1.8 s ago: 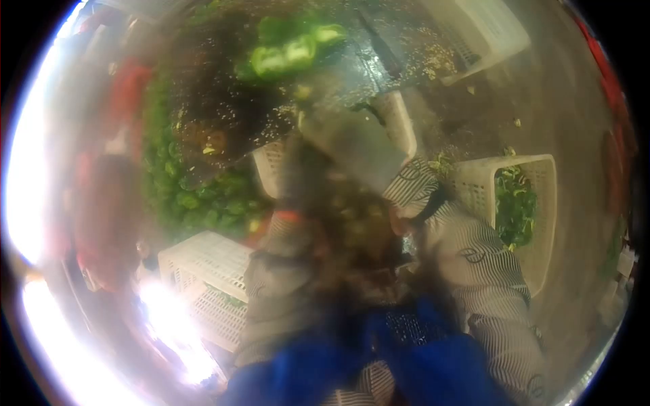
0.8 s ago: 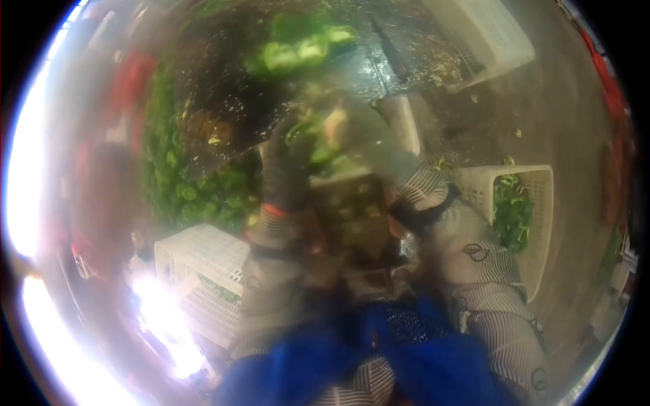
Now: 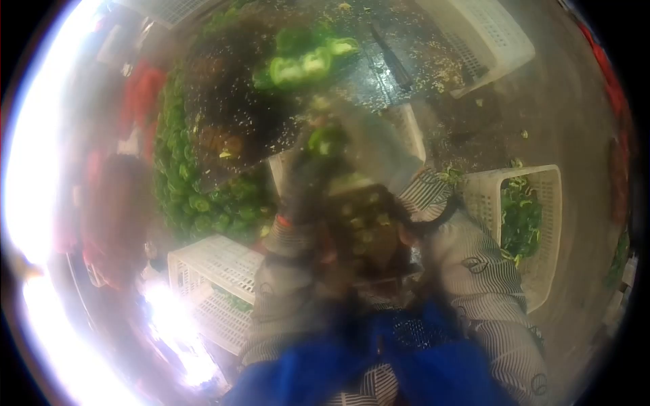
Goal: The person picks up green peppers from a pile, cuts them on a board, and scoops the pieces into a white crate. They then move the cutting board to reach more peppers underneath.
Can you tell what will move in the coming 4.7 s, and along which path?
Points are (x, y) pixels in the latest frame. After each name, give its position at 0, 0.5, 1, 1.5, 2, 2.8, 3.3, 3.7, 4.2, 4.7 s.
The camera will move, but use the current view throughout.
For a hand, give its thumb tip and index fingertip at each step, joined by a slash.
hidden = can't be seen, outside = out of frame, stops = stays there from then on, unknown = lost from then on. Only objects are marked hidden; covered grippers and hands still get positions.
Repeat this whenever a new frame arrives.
green pepper: (326, 141) (334, 165) (319, 149) (318, 147) (336, 146) (337, 109) hidden hidden hidden hidden
left hand: (329, 151)/(328, 123) (318, 147)/(338, 141) (281, 131)/(325, 124) (330, 148)/(313, 119) (326, 125)/(327, 98) (358, 124)/(360, 93) (215, 223)/(203, 202) (189, 272)/(174, 263) (334, 124)/(334, 113) (300, 72)/(291, 59)
right hand: (332, 137)/(328, 107) (342, 154)/(325, 137) (329, 132)/(326, 113) (328, 133)/(324, 108) (344, 127)/(330, 104) (383, 136)/(380, 122) (359, 159)/(354, 141) (403, 140)/(399, 132) (403, 121)/(402, 111) (384, 93)/(383, 86)

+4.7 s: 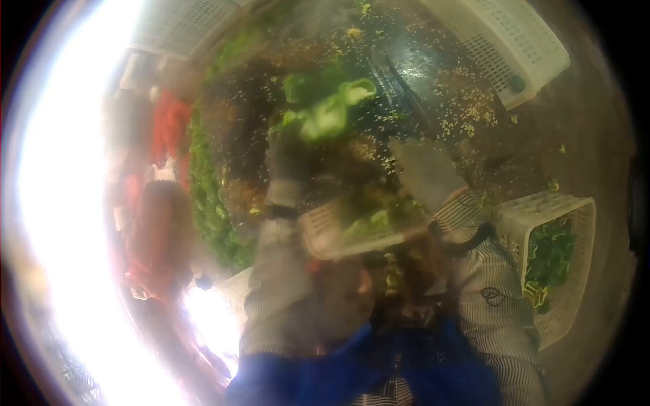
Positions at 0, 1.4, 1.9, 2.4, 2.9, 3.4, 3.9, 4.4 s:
green pepper: (303, 124) (359, 231) (389, 198) (323, 220) (325, 238) hidden hidden hidden
small green pepper: (278, 135) (278, 135) (278, 135) (278, 135) (278, 135) (278, 135) (279, 130) (337, 217)
left hand: (313, 133)/(301, 120) (379, 248)/(354, 222) (343, 223)/(330, 201) (300, 234)/(276, 213) (301, 251)/(288, 232) (226, 316)/(207, 307) (294, 128)/(284, 119) (342, 221)/(339, 198)
right hand: (403, 162)/(402, 151) (337, 206)/(335, 201) (396, 171)/(383, 156) (330, 240)/(317, 200) (366, 199)/(360, 184) (406, 209)/(405, 195) (397, 214)/(394, 203) (364, 241)/(369, 216)

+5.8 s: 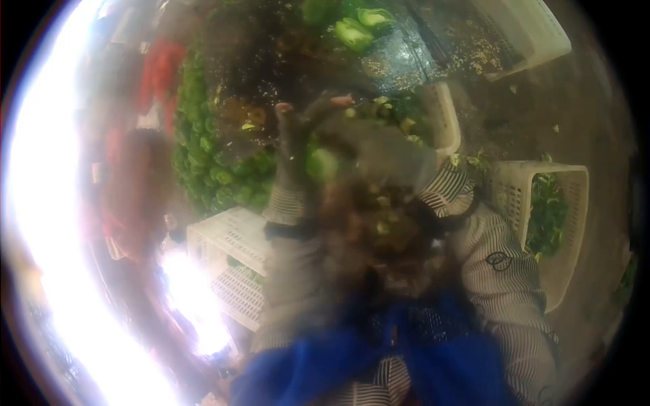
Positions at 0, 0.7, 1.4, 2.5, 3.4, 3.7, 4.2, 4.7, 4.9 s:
small green pepper: (321, 162) (328, 148) (324, 141) (309, 135) hidden hidden hidden hidden hidden
green pepper: (352, 33) (352, 33) (352, 33) (352, 33) (352, 33) (352, 33) (339, 36) (374, 99) (398, 112)
left hand: (282, 123)/(323, 102) (309, 114)/(313, 87) (331, 126)/(309, 87) (298, 110)/(300, 88) (189, 284)/(171, 280) (251, 144)/(244, 124) (349, 48)/(341, 35) (384, 101)/(384, 93) (401, 119)/(400, 95)
right hand: (331, 180)/(317, 138) (328, 177)/(326, 136) (336, 167)/(334, 129) (341, 120)/(355, 100) (410, 120)/(395, 96) (418, 113)/(412, 99) (416, 113)/(415, 95) (417, 80)/(415, 81) (394, 76)/(388, 81)

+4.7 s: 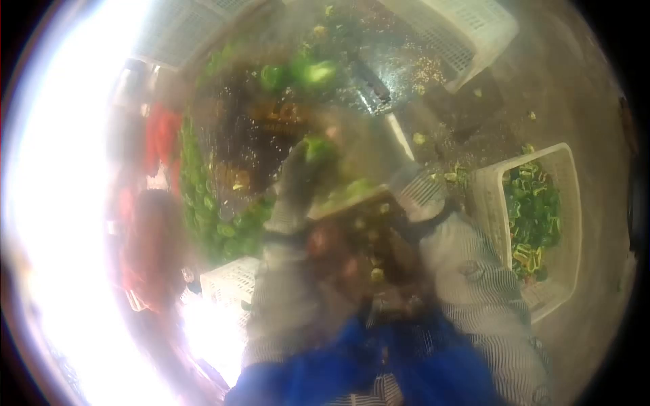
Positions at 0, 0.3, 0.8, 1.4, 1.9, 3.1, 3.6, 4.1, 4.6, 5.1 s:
green pepper: (273, 77) (273, 77) (273, 77) (273, 77) (273, 77) (306, 122) (260, 156) (269, 157) (295, 144) (302, 142)
dark green pepper piece: hidden hidden hidden hidden hidden hidden (295, 115) (281, 137) (266, 161) (277, 192)
left hand: (324, 152)/(326, 143) (319, 168)/(316, 150) (303, 158)/(297, 136) (208, 322)/(194, 319) (256, 101)/(247, 81) (303, 135)/(273, 101) (260, 155)/(242, 138) (255, 159)/(235, 149) (268, 163)/(259, 145) (285, 189)/(278, 161)
right hand: (333, 131)/(337, 131) (313, 134)/(313, 138) (311, 118)/(310, 112) (318, 154)/(309, 151) (359, 131)/(354, 114) (295, 118)/(284, 100) (281, 96)/(291, 85) (260, 142)/(253, 130) (269, 174)/(261, 146) (285, 209)/(276, 176)

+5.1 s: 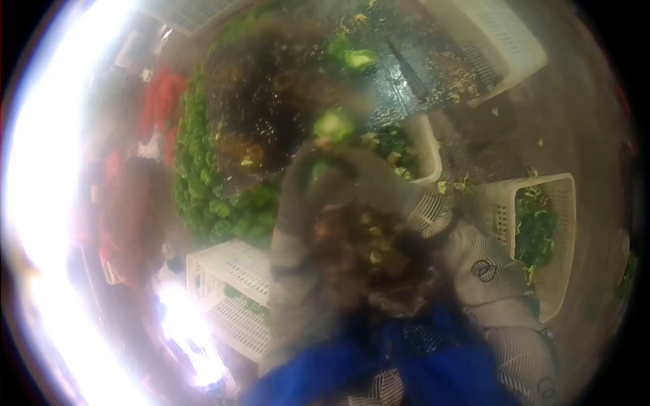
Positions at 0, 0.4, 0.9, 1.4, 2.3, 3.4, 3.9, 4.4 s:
green pepper: (333, 127) (333, 127) (333, 127) (333, 127) (333, 127) (333, 127) (333, 127) (339, 140)
dark green pepper piece: (321, 171) (327, 159) (336, 162) (331, 152) hidden hidden hidden hidden
left hand: (336, 169)/(326, 137) (342, 158)/(332, 128) (354, 170)/(352, 131) (344, 147)/(347, 130) (335, 156)/(327, 136) (197, 239)/(174, 233) (268, 171)/(267, 156) (332, 135)/(325, 124)
right hand: (328, 191)/(319, 154) (334, 184)/(327, 144) (345, 183)/(336, 151) (342, 175)/(339, 140) (341, 166)/(336, 149) (370, 165)/(367, 161) (403, 149)/(399, 143) (388, 147)/(386, 139)

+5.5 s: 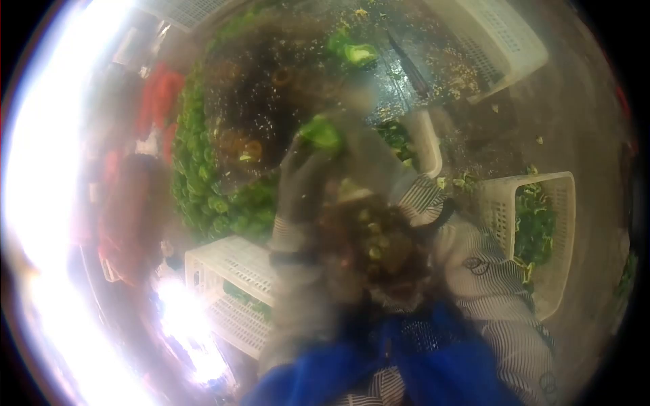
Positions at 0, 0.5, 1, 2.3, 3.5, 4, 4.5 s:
green pepper: (321, 134) (336, 143) (367, 102) (291, 147) hidden hidden hidden
green pepper: (360, 54) (360, 54) (360, 54) (360, 54) (360, 54) (338, 68) (368, 121)
left hand: (327, 147)/(324, 126) (347, 157)/(346, 146) (352, 149)/(341, 123) (287, 143)/(269, 128) (303, 104)/(306, 88) (362, 64)/(356, 54) (378, 114)/(371, 103)
right hand: (335, 145)/(325, 112) (348, 143)/(327, 124) (365, 107)/(366, 89) (320, 142)/(311, 127) (422, 141)/(420, 132) (416, 142)/(407, 121) (397, 100)/(399, 86)

